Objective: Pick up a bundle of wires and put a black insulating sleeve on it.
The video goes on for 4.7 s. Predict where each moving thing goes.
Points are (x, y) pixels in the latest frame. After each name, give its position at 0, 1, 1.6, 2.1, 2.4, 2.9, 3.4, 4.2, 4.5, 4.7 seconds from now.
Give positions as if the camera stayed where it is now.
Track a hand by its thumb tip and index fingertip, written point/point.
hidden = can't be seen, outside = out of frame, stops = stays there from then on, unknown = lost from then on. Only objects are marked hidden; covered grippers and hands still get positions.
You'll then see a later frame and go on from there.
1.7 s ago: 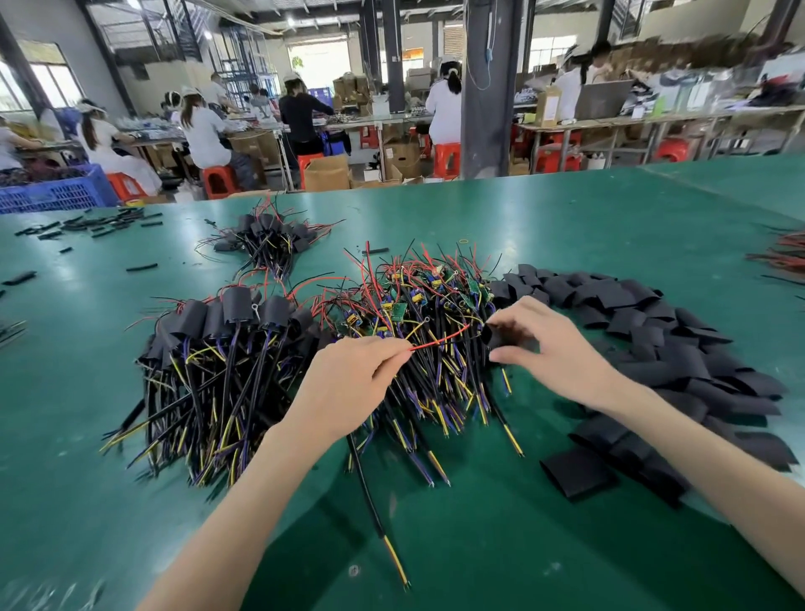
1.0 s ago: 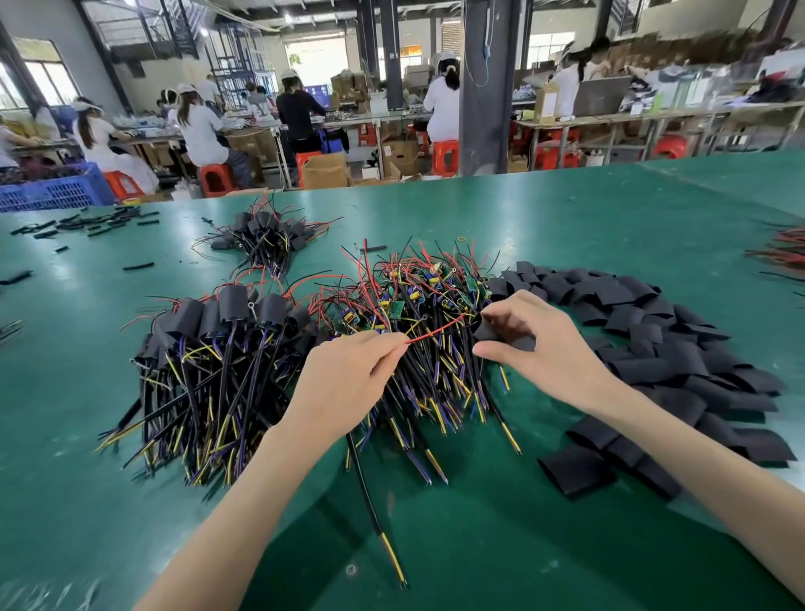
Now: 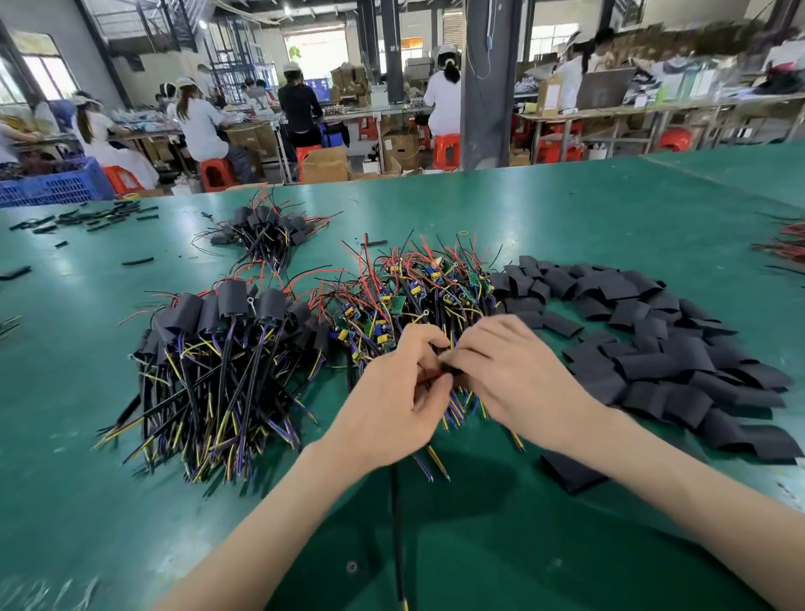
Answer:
wire bundle with circuit board: (395, 476) (420, 386) (421, 407) (416, 415) (417, 414) (414, 416) (413, 419) (412, 405) (408, 418) (406, 422)
black insulating sleeve: (450, 365) (521, 326) (479, 361) (478, 375) (480, 370) (478, 376) (475, 384) (462, 360) (461, 365) (457, 368)
left hand: (448, 376)/(452, 347) (445, 346)/(458, 360) (443, 367)/(439, 395) (439, 370)/(426, 404) (437, 363)/(426, 398) (436, 367)/(423, 401) (441, 373)/(424, 407) (438, 369)/(439, 386) (442, 373)/(441, 388) (436, 374)/(431, 389)
right hand: (468, 376)/(452, 359) (494, 329)/(493, 322) (468, 380)/(452, 346) (469, 394)/(445, 362) (468, 386)/(449, 358) (467, 392)/(450, 375) (465, 401)/(442, 379) (446, 381)/(451, 326) (447, 375)/(453, 368) (447, 378)/(446, 370)

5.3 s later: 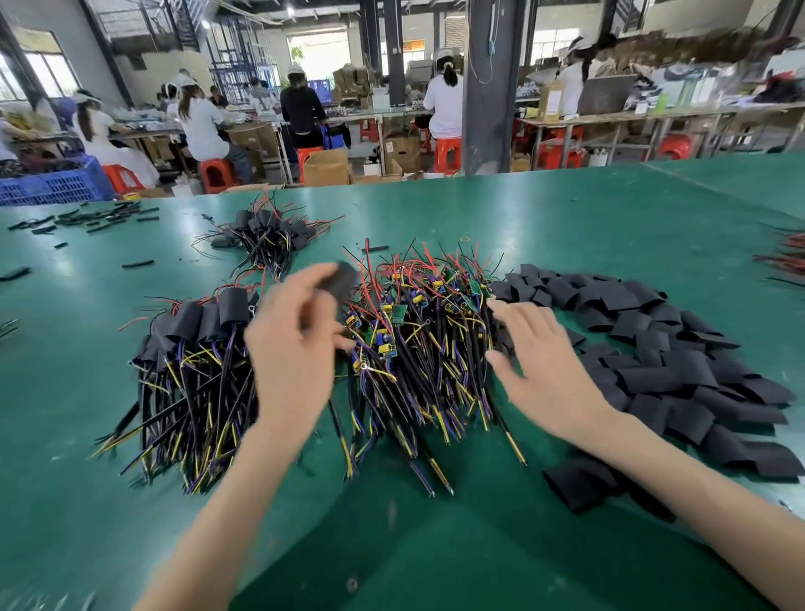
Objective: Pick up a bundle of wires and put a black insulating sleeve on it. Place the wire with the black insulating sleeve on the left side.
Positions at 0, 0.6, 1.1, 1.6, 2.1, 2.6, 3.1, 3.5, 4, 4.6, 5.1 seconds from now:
wire bundle with circuit board: hidden hidden hidden (498, 337) (396, 394) (400, 350) (407, 349) (417, 359) (426, 372) (419, 407) (438, 367)
black insulating sleeve: (572, 336) (572, 336) (572, 336) (572, 336) (572, 336) (558, 336) (528, 321) (501, 338) (491, 344) (461, 377) (484, 353)
left hand: (318, 297)/(332, 265) (290, 321)/(304, 302) (339, 324)/(355, 324) (365, 334)/(385, 328) (372, 319)/(387, 315) (395, 351)/(405, 353) (405, 349)/(414, 355) (412, 362)/(425, 355) (420, 374)/(431, 370) (430, 402)/(442, 314) (426, 372)/(430, 371)
right hand: (493, 352)/(490, 303) (486, 350)/(466, 336) (467, 369)/(486, 360) (490, 328)/(494, 332) (440, 425)/(433, 438) (554, 340)/(555, 325) (544, 345)/(523, 310) (508, 355)/(488, 326) (513, 362)/(482, 328) (501, 397)/(456, 366) (504, 370)/(472, 342)

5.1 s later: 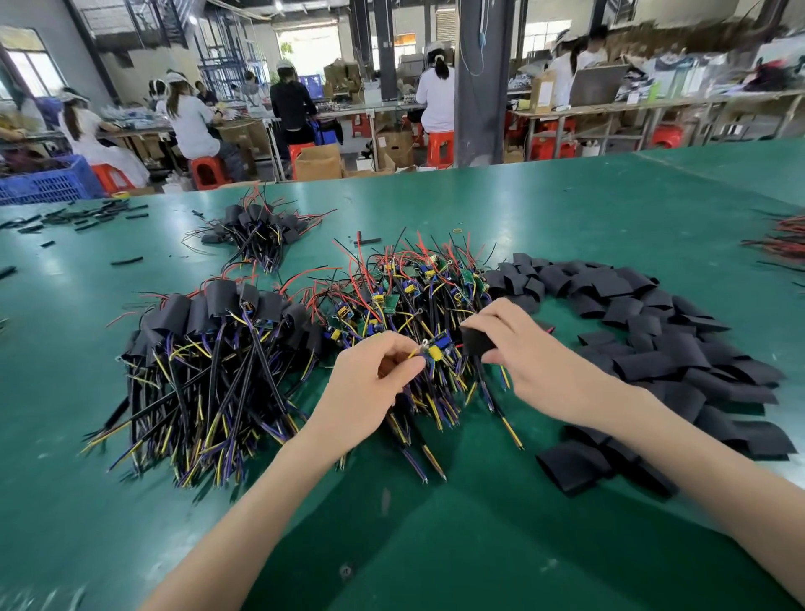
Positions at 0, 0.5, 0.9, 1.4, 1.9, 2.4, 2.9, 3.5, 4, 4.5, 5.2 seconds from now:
wire bundle with circuit board: (430, 354) (425, 360) (423, 361) (384, 327) hidden hidden hidden hidden hidden hidden hidden
black insulating sleeve: (477, 340) (460, 353) (450, 370) (411, 323) (235, 281) stops
wire bundle with circuit board: hidden hidden hidden hidden hidden (511, 318) (410, 352) (313, 406) (396, 353) (402, 346) (417, 376)
black insulating sleeve: hidden hidden hidden hidden hidden hidden (527, 346) (537, 347) (515, 330) (483, 335) (453, 362)
left hand: (418, 359)/(422, 359) (414, 351)/(415, 366) (427, 363)/(425, 373) (374, 329)/(373, 302) (252, 327)/(246, 302) (347, 334)/(349, 309) (345, 301)/(381, 322) (339, 309)/(358, 299) (389, 347)/(402, 343) (392, 347)/(405, 335) (426, 378)/(439, 323)
right hand: (497, 357)/(464, 329) (486, 370)/(451, 334) (462, 377)/(437, 346) (464, 353)/(461, 304) (506, 338)/(502, 324) (518, 320)/(516, 333) (447, 418)/(429, 401) (557, 356)/(509, 351) (499, 337)/(504, 321) (468, 347)/(471, 324) (463, 382)/(450, 350)

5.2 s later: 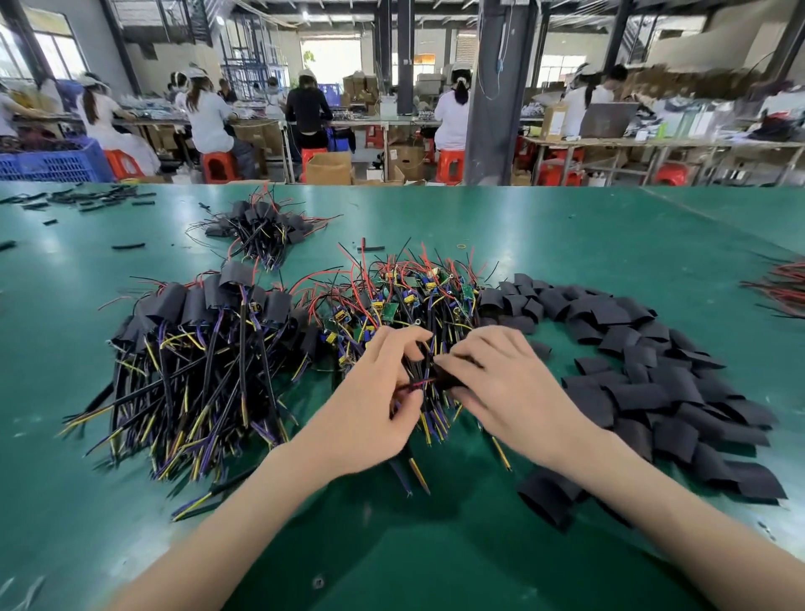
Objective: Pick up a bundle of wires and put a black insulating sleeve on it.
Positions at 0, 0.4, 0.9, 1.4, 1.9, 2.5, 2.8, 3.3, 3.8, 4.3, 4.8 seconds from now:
wire bundle with circuit board: (409, 387) (404, 397) (412, 366) (419, 374) (421, 382) (426, 405) (428, 399) (426, 397) (425, 383) (419, 393) (413, 390)
black insulating sleeve: (447, 375) (437, 377) (469, 358) (451, 375) (449, 380) (454, 401) (455, 394) (447, 395) (447, 385) (440, 390) (440, 385)
left hand: (418, 390)/(436, 335) (418, 403)/(431, 327) (409, 376)/(411, 388) (409, 363)/(418, 397) (410, 371)/(414, 408) (420, 398)/(417, 431) (422, 388)/(420, 423) (424, 387)/(422, 423) (415, 379)/(414, 397) (421, 382)/(415, 404) (413, 384)/(412, 398)
right hand: (455, 397)/(444, 364) (462, 398)/(434, 366) (473, 372)/(458, 352) (449, 387)/(437, 356) (444, 389)/(432, 360) (444, 409)/(431, 383) (443, 404)/(429, 377) (439, 409)/(424, 374) (441, 394)/(427, 358) (428, 404)/(418, 353) (436, 394)/(453, 396)

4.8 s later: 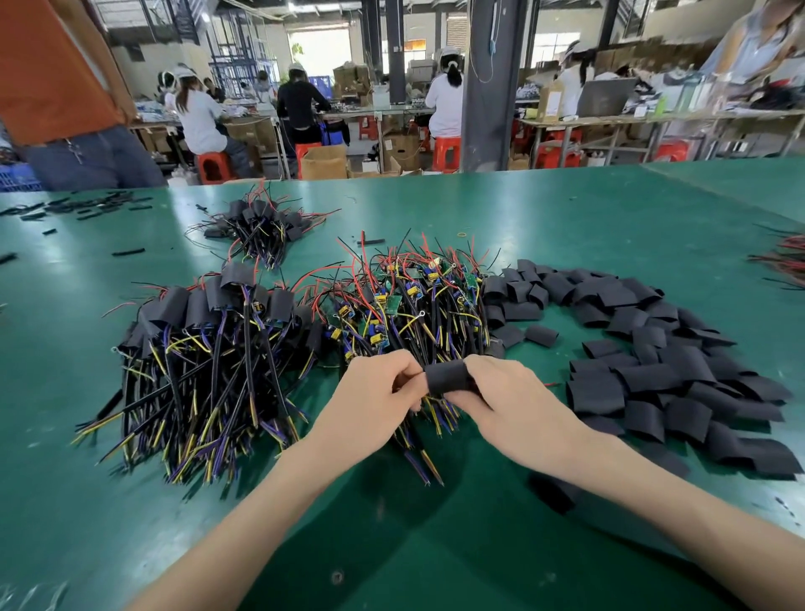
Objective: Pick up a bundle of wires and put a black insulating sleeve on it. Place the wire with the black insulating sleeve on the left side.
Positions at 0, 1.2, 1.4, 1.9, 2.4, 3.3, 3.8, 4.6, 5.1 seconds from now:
wire bundle with circuit board: hidden (482, 310) (487, 303) (391, 390) (303, 398) (340, 455) (337, 462) stops
black insulating sleeve: (541, 335) (541, 335) (541, 335) (541, 335) (542, 333) (468, 356) (473, 366) (496, 365) (487, 368)
left hand: (421, 377)/(422, 390) (289, 298)/(289, 265) (315, 305)/(329, 283) (365, 310)/(392, 316) (344, 315)/(363, 310) (394, 348)/(415, 330) (399, 352)/(415, 337) (403, 355)/(422, 337) (405, 355)/(422, 337)
right hand: (446, 385)/(463, 387) (495, 329)/(484, 329) (510, 328)/(482, 307) (462, 456)/(387, 404) (548, 336)/(539, 315) (518, 349)/(485, 324) (475, 367)/(465, 361) (473, 376)/(489, 360) (478, 381)/(479, 360)

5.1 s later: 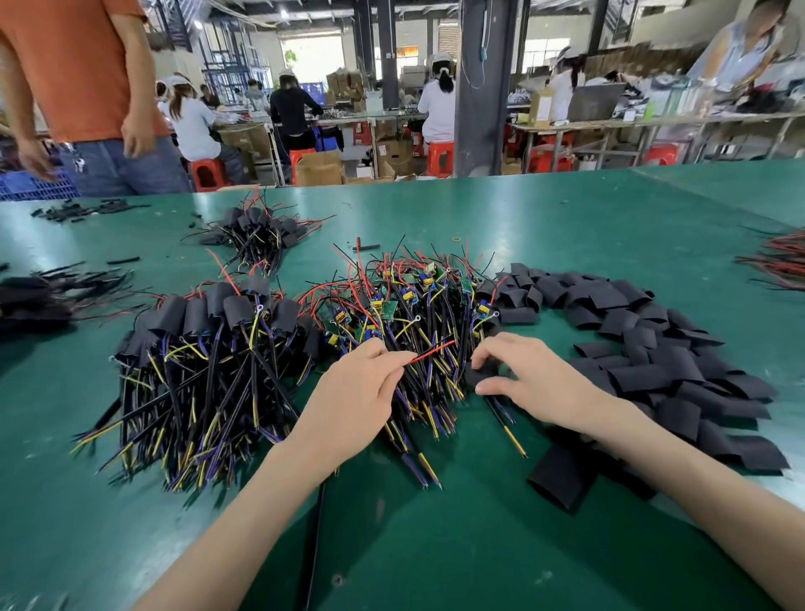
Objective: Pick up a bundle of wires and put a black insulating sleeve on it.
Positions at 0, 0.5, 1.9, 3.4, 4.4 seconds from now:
wire bundle with circuit board: (332, 472) (330, 476) (430, 385) (424, 365) (422, 381)
black insulating sleeve: (482, 372) (479, 353) (518, 327) (465, 365) (453, 379)
left hand: (401, 361)/(417, 342) (403, 365)/(422, 346) (448, 401)/(446, 387) (419, 359)/(426, 378) (420, 372)/(406, 404)
right hand: (473, 385)/(474, 364) (467, 364)/(460, 337) (505, 327)/(499, 327) (463, 380)/(447, 349) (454, 395)/(438, 360)

